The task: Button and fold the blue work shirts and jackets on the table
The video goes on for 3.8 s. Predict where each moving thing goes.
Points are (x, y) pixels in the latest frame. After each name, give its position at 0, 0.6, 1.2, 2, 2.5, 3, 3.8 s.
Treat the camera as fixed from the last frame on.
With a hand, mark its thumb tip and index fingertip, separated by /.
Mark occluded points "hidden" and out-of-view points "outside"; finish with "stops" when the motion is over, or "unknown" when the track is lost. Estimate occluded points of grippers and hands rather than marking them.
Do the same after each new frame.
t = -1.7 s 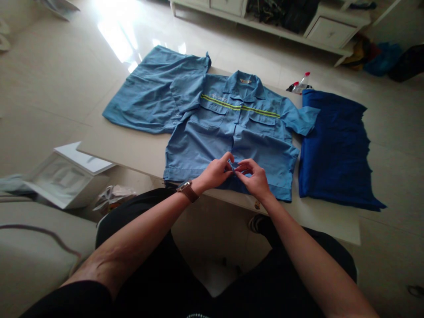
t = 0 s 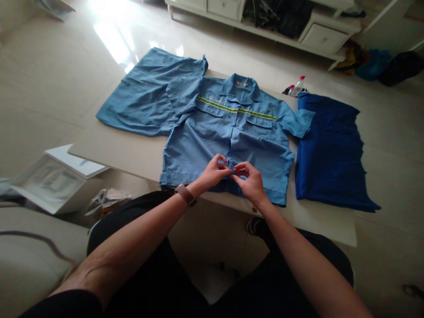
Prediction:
left hand: (234, 171)/(226, 162) (235, 176)/(227, 161) (234, 182)/(229, 163) (217, 187)/(220, 184) (219, 176)/(223, 174) (223, 176)/(224, 175) (229, 169)/(229, 174)
right hand: (230, 174)/(234, 170) (233, 172)/(236, 170) (234, 175)/(240, 174) (229, 181)/(226, 175) (225, 184)/(222, 178) (235, 180)/(233, 177) (231, 176)/(234, 172)

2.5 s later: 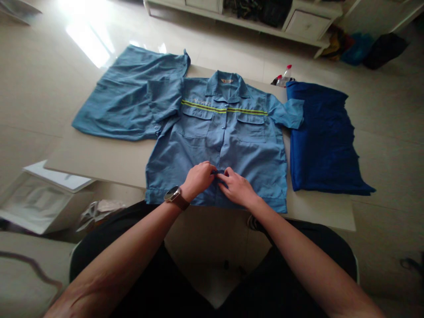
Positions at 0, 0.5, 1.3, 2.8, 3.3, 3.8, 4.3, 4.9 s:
blue work shirt with yellow stripe: (222, 139) (222, 139) (223, 140) (224, 141) (223, 144) (221, 144) (222, 148) (224, 150)
left hand: (212, 175)/(217, 173) (216, 175)/(217, 174) (221, 168)/(222, 172) (225, 171)/(220, 162) (225, 173)/(225, 168) (227, 180)/(222, 172) (212, 175)/(218, 172) (212, 183)/(219, 179)
right hand: (219, 183)/(215, 177) (229, 178)/(227, 176) (224, 175)/(226, 169) (230, 172)/(227, 173) (228, 181)/(220, 183) (232, 169)/(230, 168) (224, 183)/(216, 177) (233, 170)/(237, 170)

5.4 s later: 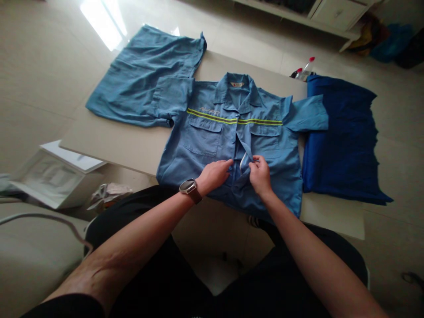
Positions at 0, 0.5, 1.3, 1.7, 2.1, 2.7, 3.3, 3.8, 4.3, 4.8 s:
blue work shirt with yellow stripe: (235, 145) (235, 145) (236, 145) (236, 145) (236, 145) (237, 145) (237, 145) (235, 148) (232, 161) (234, 162)
left hand: (228, 174)/(233, 166) (229, 169)/(231, 167) (231, 165)/(239, 161) (231, 166)/(238, 161) (233, 165)/(237, 159) (238, 164)/(231, 155) (234, 163)/(229, 152) (234, 165)/(230, 158) (235, 196)/(227, 194) (232, 173)/(235, 166)
right hand: (250, 162)/(250, 160) (250, 163)/(249, 163) (239, 168)/(242, 165) (237, 166)/(240, 164) (240, 165)/(239, 164) (239, 166)/(238, 163) (238, 163)/(237, 166) (234, 176)/(231, 180) (231, 172)/(228, 165) (243, 166)/(248, 159)

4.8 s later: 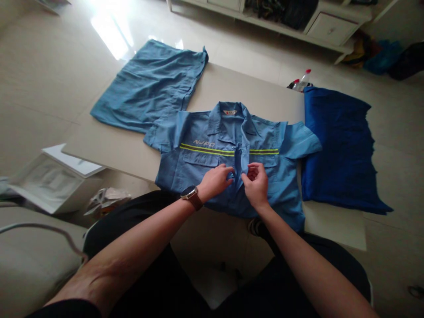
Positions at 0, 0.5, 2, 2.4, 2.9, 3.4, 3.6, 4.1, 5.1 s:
blue work shirt with yellow stripe: (234, 169) (234, 169) (231, 168) (231, 168) (230, 167) (231, 173) (231, 174) (229, 179) (229, 180)
left hand: (232, 180)/(234, 173) (231, 175)/(233, 174) (232, 175)/(233, 167) (232, 175)/(227, 177) (234, 174)/(227, 178) (234, 173)/(238, 171) (231, 175)/(237, 178) (228, 170)/(233, 167) (229, 171)/(232, 171)
right hand: (242, 173)/(247, 167) (236, 177)/(242, 167) (237, 176)/(234, 173) (238, 178)/(229, 180) (234, 177)/(236, 172) (235, 172)/(239, 168) (235, 171)/(241, 166) (237, 177)/(239, 166) (238, 180)/(235, 175)

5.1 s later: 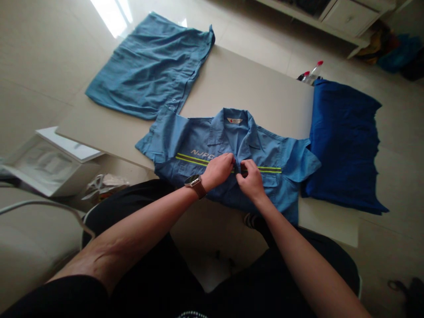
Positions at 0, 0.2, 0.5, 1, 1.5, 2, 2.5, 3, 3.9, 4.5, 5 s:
left hand: (230, 164)/(233, 164) (229, 164)/(233, 164) (231, 167)/(234, 169) (230, 169)/(233, 165) (233, 168)/(235, 164) (231, 167)/(227, 172) (232, 168)/(228, 172) (234, 166)/(229, 160) (234, 167)/(228, 155) (230, 167)/(232, 157) (231, 163)/(237, 156)
right hand: (239, 174)/(236, 168) (237, 168)/(233, 167) (237, 169)/(233, 169) (237, 169)/(235, 170) (236, 167)/(236, 165) (236, 169)/(235, 170) (236, 169)/(235, 170) (236, 168)/(236, 166) (236, 166)/(236, 165) (237, 168)/(236, 166) (245, 165)/(243, 158)

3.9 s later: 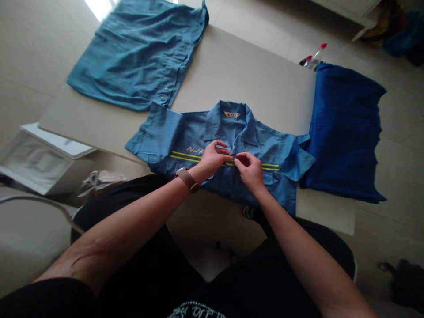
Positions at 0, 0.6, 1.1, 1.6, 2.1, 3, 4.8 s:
blue work shirt with yellow stripe: (225, 169) (224, 168) (224, 168) (223, 166) (222, 169) (235, 169) (224, 150)
left hand: (232, 159)/(225, 147) (228, 160)/(230, 149) (229, 155)/(235, 148) (224, 150)/(227, 130) (161, 138)/(145, 126) (192, 128)/(192, 119) unknown
right hand: (234, 158)/(234, 158) (235, 161)/(234, 159) (244, 157)/(241, 150) (252, 153)/(251, 141) (294, 167)/(302, 164) (319, 146)/(321, 146) (261, 220)/(264, 210)

